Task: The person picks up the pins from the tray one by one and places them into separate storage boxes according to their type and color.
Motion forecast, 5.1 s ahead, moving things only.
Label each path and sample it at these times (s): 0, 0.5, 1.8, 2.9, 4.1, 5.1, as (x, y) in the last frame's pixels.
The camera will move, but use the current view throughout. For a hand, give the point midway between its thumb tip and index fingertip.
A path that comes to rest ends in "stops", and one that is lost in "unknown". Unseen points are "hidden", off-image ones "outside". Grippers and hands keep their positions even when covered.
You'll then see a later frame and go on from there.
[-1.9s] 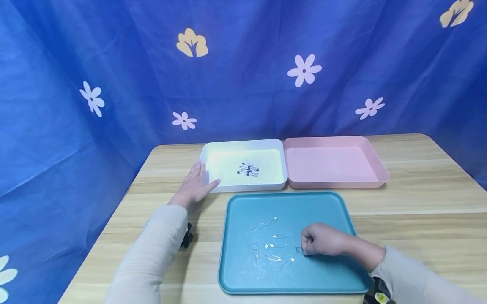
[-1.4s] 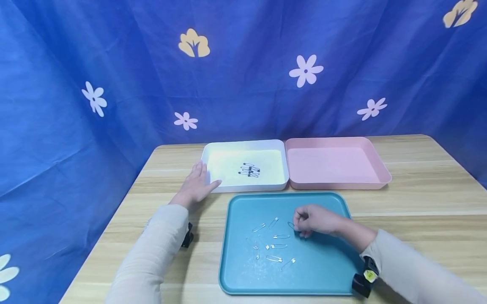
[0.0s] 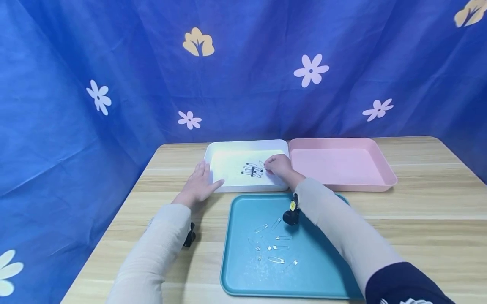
right hand: (252, 166) (253, 167) (251, 168) (289, 164) (343, 168) (365, 168)

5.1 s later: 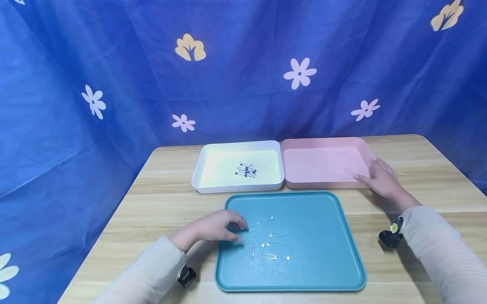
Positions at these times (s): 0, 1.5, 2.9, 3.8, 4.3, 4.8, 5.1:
silver safety pin: (248, 241) (248, 242) (288, 195) (319, 164) (320, 171) stops
left hand: (231, 236) (231, 243) (269, 196) (300, 165) (300, 170) (301, 169) (299, 165)

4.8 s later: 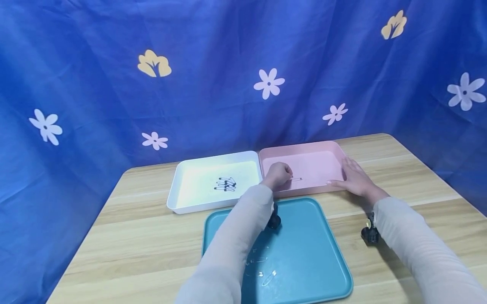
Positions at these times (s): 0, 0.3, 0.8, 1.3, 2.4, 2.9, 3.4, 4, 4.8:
silver safety pin: (237, 242) (237, 242) (237, 242) (237, 242) (237, 242) (238, 241) (241, 240) (252, 218) (289, 174)
left hand: (278, 177) (276, 173) (263, 174) (246, 194) (223, 236) (222, 244) (223, 244) (235, 219) (272, 179)

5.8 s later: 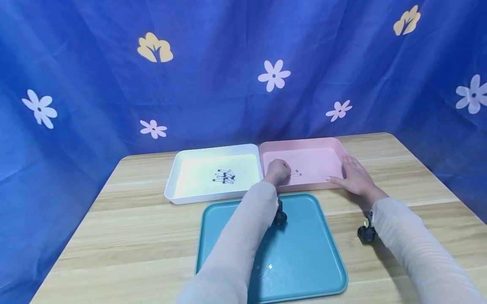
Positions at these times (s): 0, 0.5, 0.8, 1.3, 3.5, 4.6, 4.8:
silver safety pin: (250, 229) (250, 229) (250, 229) (250, 229) (251, 229) (255, 218) (263, 209)
left hand: (276, 174) (277, 170) (278, 170) (269, 176) (234, 230) (238, 224) (244, 212)

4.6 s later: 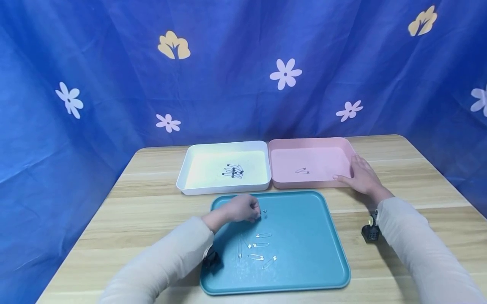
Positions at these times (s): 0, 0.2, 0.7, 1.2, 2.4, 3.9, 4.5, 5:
silver safety pin: (263, 211) (270, 203) (291, 176) (300, 165) (298, 170) stops
left hand: (246, 216) (252, 205) (275, 180) (284, 169) (278, 171) (260, 184) (249, 219) (248, 232)

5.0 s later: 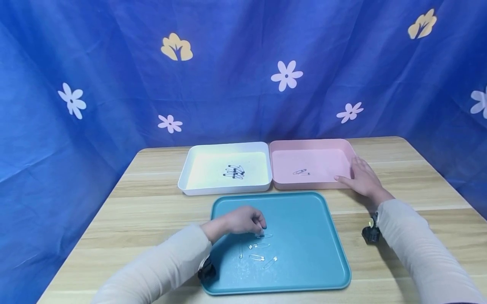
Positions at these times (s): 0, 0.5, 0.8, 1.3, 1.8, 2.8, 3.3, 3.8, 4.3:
silver safety pin: (264, 236) (266, 236) (267, 235) (278, 199) (299, 173) (299, 167) stops
left hand: (250, 232) (248, 236) (248, 234) (261, 202) (281, 175) (284, 169) (283, 167) (285, 165) (281, 170)

